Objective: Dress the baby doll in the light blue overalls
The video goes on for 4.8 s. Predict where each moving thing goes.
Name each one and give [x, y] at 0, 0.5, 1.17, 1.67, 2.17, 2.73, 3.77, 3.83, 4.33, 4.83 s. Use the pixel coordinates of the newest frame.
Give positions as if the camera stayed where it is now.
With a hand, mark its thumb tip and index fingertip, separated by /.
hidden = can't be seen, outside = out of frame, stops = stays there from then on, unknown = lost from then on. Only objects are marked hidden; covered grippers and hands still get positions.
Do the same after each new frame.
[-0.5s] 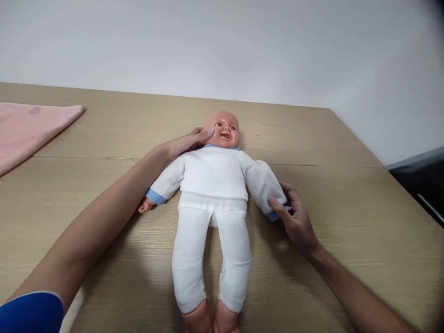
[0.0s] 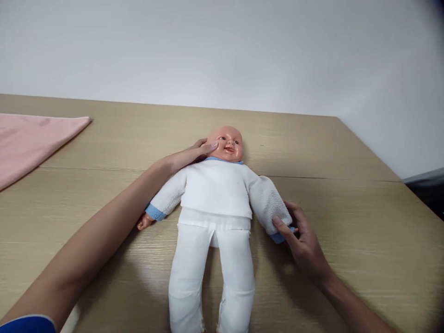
baby doll in white outfit: [216, 211] [217, 211] [213, 224] stops
left hand: [215, 143]/[216, 142] [216, 145]/[214, 138] [301, 266]/[286, 266] outside outside unknown
right hand: [275, 217]/[274, 204] [274, 218]/[274, 204] [278, 215]/[278, 199] outside unknown

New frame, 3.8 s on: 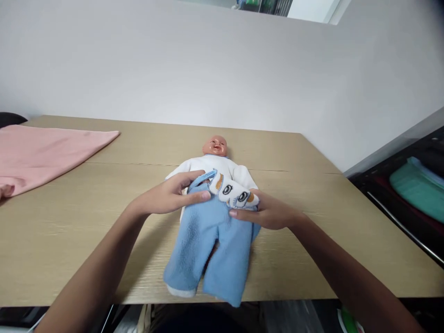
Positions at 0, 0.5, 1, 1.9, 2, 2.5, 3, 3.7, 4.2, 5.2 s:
light blue overalls: [215, 229] [218, 248] [215, 262] [210, 257] [209, 258] [205, 278] [204, 274] [203, 283] [206, 258] [217, 267]
left hand: [211, 196]/[214, 192] [206, 215]/[212, 214] [186, 236]/[198, 233] [202, 262]/[203, 242] [193, 249]/[193, 243] [184, 252]/[185, 237] [182, 264]/[183, 252] [180, 268]/[186, 242] [181, 250]/[184, 248] [224, 253]/[223, 236]
right hand: [230, 217]/[229, 217] [230, 250]/[214, 226] [240, 289]/[204, 253] [197, 248]/[194, 242] [195, 266]/[186, 243] [202, 256]/[191, 253] unknown

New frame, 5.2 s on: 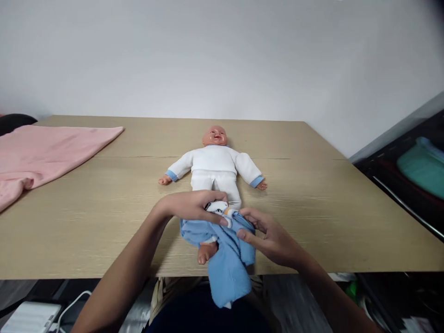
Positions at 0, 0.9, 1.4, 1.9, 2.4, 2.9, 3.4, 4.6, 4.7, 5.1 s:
light blue overalls: [222, 242] [237, 231] [236, 221] [233, 221] [235, 221] [237, 223] [241, 235] [232, 228] [232, 228] [228, 220]
left hand: [229, 229]/[227, 216] [224, 236]/[237, 228] [229, 223]/[238, 221] [232, 218]/[236, 220] [230, 235]/[229, 236] [242, 242]/[246, 236] [232, 236]/[232, 224] [232, 229]/[234, 220] [231, 228]/[233, 220] [241, 229]/[241, 217]
right hand: [237, 236]/[233, 225] [260, 223]/[246, 217] [257, 229]/[240, 211] [257, 227]/[239, 223] [250, 238]/[243, 229] [252, 233]/[249, 215] [249, 239]/[247, 227] [253, 236]/[257, 217] [253, 234]/[256, 217] [252, 228]/[247, 213]

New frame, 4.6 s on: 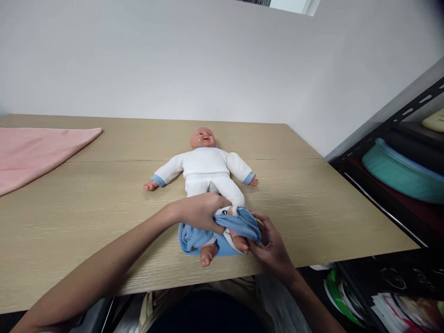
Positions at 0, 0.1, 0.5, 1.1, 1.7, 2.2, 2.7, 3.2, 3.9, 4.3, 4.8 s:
baby doll in white outfit: [207, 174] [207, 174] [207, 174] [207, 174] [207, 174] [207, 174] [207, 174] [207, 174] [207, 174] [205, 154] [206, 154]
light blue overalls: [223, 230] [223, 230] [219, 223] [220, 214] [219, 209] [216, 209] [214, 205] [209, 197] [208, 195] [205, 188] [204, 189]
left hand: [223, 231]/[224, 222] [222, 230]/[224, 222] [232, 231]/[231, 219] [232, 218]/[232, 209] [197, 197]/[193, 196] [198, 199]/[197, 188] [193, 180]/[194, 178] [195, 167]/[194, 177] [184, 180]/[188, 178] [182, 167]/[186, 168] [183, 163]/[183, 167]
right hand: [244, 236]/[246, 216] [243, 234]/[246, 217] [243, 229]/[237, 213] [241, 200]/[237, 197] [229, 179]/[231, 184] [223, 202]/[220, 188] [219, 178]/[220, 180] [219, 166]/[217, 171] [224, 176]/[228, 181] unknown

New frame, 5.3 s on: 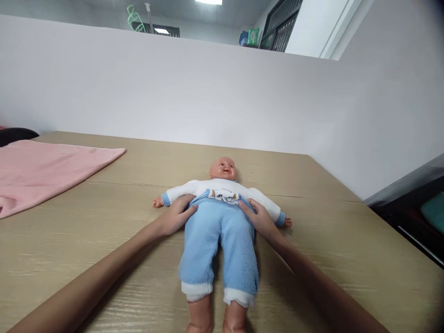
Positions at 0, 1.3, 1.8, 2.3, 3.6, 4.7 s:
baby doll in white outfit: [222, 186] [222, 186] [222, 186] [204, 186] [217, 198] [218, 194]
left hand: [200, 205]/[201, 202] [195, 196]/[196, 198] [195, 195]/[195, 199] [191, 193]/[192, 196] [176, 200]/[180, 200] [193, 181]/[193, 188]
right hand: [238, 202]/[239, 207] [250, 201]/[247, 204] [254, 202]/[253, 201] [207, 179]/[204, 181] [200, 188]/[188, 193] [207, 189]/[208, 189]

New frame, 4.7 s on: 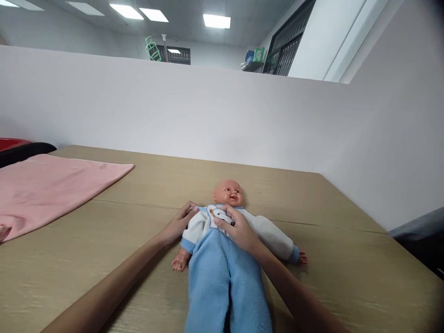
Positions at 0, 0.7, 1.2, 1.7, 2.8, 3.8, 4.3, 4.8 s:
baby doll in white outfit: [223, 225] [223, 225] [223, 225] [223, 225] [229, 228] [234, 231] stops
light blue overalls: [225, 266] [229, 261] [232, 262] [231, 264] [232, 277] [240, 279] stops
left hand: [200, 207]/[199, 213] [210, 209]/[216, 207] [209, 220]/[203, 214] [206, 224]/[213, 214] [272, 242]/[271, 239] [262, 216]/[259, 217] [257, 213]/[258, 211] [251, 216]/[258, 214]
right hand: [214, 219]/[215, 218] [228, 214]/[227, 215] [233, 211]/[233, 211] [241, 220]/[241, 218] [274, 232]/[284, 226] unknown

